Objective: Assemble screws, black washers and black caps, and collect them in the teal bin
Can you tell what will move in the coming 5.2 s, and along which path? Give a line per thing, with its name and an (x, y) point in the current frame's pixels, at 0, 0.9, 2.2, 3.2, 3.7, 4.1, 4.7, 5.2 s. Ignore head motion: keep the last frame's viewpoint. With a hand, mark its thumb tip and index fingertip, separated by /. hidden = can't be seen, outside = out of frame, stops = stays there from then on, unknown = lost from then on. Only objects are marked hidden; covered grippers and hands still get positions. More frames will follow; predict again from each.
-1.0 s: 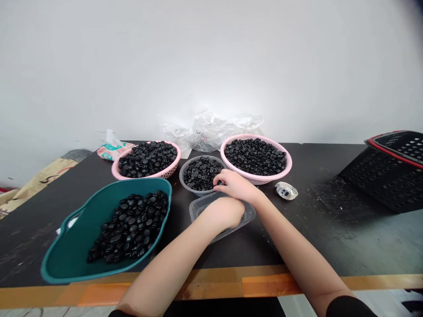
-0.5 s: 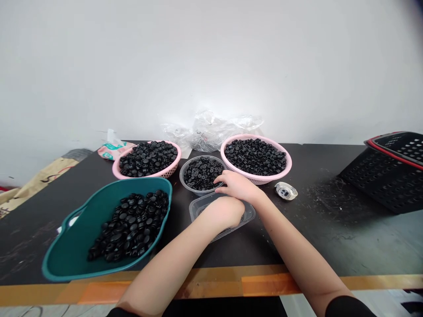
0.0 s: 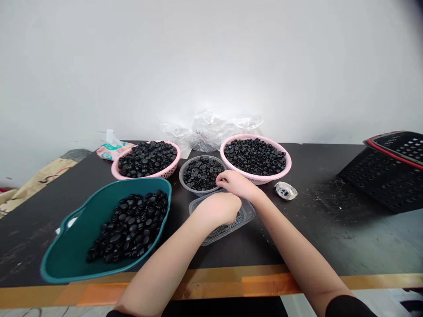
black washer: hidden hidden hidden (238, 172) (241, 176) (243, 186) (231, 179) (237, 185)
small metal screw: hidden hidden (220, 165) (246, 177) (254, 176) (249, 177) (241, 178) (245, 183)
black cap: hidden hidden hidden (286, 179) (283, 179) (274, 173) (265, 167) (251, 174)
left hand: (246, 215)/(241, 210) (224, 171)/(231, 169) (220, 165)/(222, 171) (241, 179)/(255, 165) (246, 182)/(247, 166) (241, 192)/(261, 179) (237, 183)/(244, 180) (245, 188)/(249, 186)
right hand: (214, 185)/(216, 184) (211, 187)/(214, 184) (217, 167)/(216, 172) (251, 176)/(247, 176) (245, 181)/(249, 174) (249, 184)/(252, 181) (264, 171)/(244, 161) (252, 182)/(256, 161)

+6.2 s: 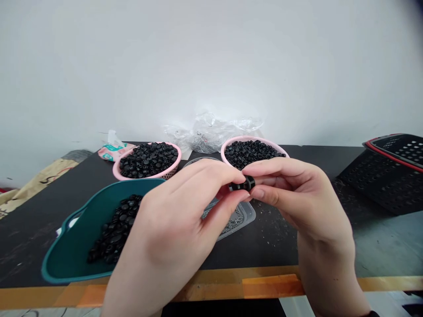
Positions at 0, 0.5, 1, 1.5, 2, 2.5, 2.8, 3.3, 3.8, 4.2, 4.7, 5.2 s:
black washer: (235, 187) (251, 185) (269, 182) (273, 185) (270, 182) (264, 189) (270, 185) (272, 177) (268, 183) hidden hidden hidden
small metal screw: (254, 181) (259, 181) (265, 181) (268, 183) hidden hidden hidden hidden hidden hidden hidden hidden
black cap: (249, 183) (252, 182) (257, 181) (258, 181) (258, 179) (257, 186) (265, 182) (267, 175) (262, 180) (264, 178) (259, 191) (260, 188)
left hand: (238, 190)/(244, 186) (246, 189)/(256, 190) (255, 189)/(262, 181) (258, 189)/(279, 179) (255, 187)/(275, 178) (261, 189)/(276, 181) (283, 215)/(287, 165) (279, 200)/(294, 165) (256, 183)/(297, 168) (261, 206)/(285, 145) (270, 210)/(310, 171) (267, 208)/(296, 174)
right hand: (247, 193)/(250, 169) (244, 185)/(244, 167) (271, 172)/(272, 178) (274, 172)/(277, 184) (271, 170)/(274, 180) (264, 188)/(274, 177) (265, 183)/(294, 189) (268, 176)/(292, 179) (282, 171)/(278, 174) (255, 190)/(256, 163) (251, 198)/(246, 192) (261, 198)/(275, 172)

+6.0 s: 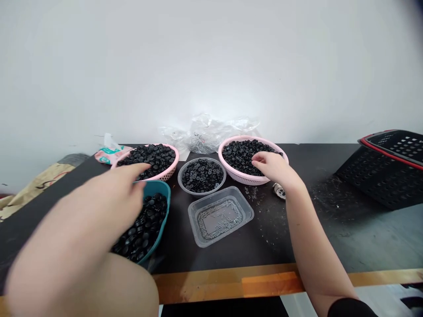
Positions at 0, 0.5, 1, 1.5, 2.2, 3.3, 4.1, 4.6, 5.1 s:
black washer: hidden hidden hidden hidden hidden (234, 172) (240, 176) (226, 164) (230, 172)
small metal screw: hidden hidden hidden hidden hidden (241, 177) (236, 171) (232, 168) (238, 173)
black cap: hidden hidden hidden hidden hidden (264, 180) (267, 182) (248, 174) (241, 170)
right hand: (251, 162)/(250, 163) (248, 171)/(251, 169) (238, 169)/(238, 169) (202, 224)/(203, 218) (203, 234)/(206, 229) (240, 185)/(247, 190) (237, 185)/(248, 191) (246, 172)/(241, 167) (246, 170)/(243, 165)

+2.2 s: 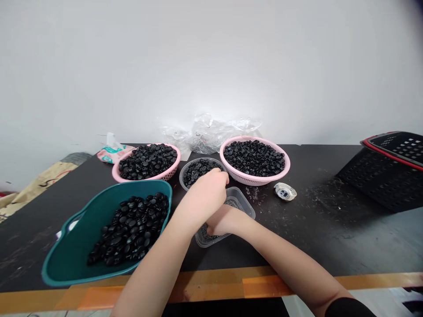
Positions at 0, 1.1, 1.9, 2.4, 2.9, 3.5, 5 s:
black washer: hidden (237, 172) (243, 175) (228, 164) (232, 171) (230, 170) (263, 190)
small metal screw: hidden (243, 176) (238, 171) (235, 167) (241, 172) (237, 171) (260, 188)
black cap: hidden (267, 180) (269, 182) (250, 173) (244, 170) (243, 170) (252, 186)
left hand: (228, 186)/(225, 185) (236, 173)/(255, 169) (234, 179)/(255, 166) (224, 169)/(235, 161) (226, 175)/(238, 170) (229, 173)/(240, 168) (242, 186)/(258, 183)
right hand: (204, 234)/(207, 228) (242, 184)/(249, 189) (239, 185)/(251, 191) (248, 171)/(243, 166) (249, 170)/(246, 165) (245, 174)/(246, 163) (257, 189)/(263, 171)

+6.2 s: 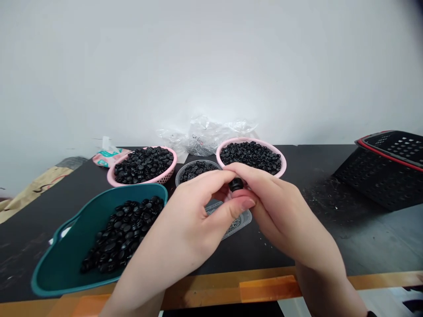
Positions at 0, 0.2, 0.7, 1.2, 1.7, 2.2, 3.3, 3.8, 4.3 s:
left hand: (248, 194)/(247, 203) (244, 199)/(247, 209) (191, 184)/(194, 189) (141, 182)/(144, 188) (218, 193)/(212, 188) stops
right hand: (243, 193)/(221, 170) (238, 198)/(217, 181) (203, 214)/(199, 177) (235, 165)/(232, 173) (269, 162)/(266, 169) (281, 190)/(284, 197) (283, 192)/(280, 199) (280, 194)/(282, 193) (235, 169)/(238, 166)

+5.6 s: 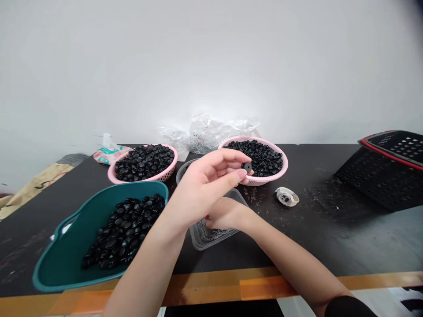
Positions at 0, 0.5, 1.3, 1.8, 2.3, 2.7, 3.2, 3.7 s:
black washer: (247, 167) (241, 174) (225, 166) (233, 171) (243, 179) (228, 169) (229, 168) (230, 175)
small metal screw: hidden hidden hidden (250, 165) (243, 172) (236, 178) (236, 167) (238, 174)
left hand: (248, 170)/(250, 164) (237, 176)/(254, 169) (224, 171)/(235, 163) (236, 176)/(238, 168) (245, 183)/(266, 170) (232, 168)/(249, 167) (230, 177)/(244, 165) (227, 183)/(240, 172)

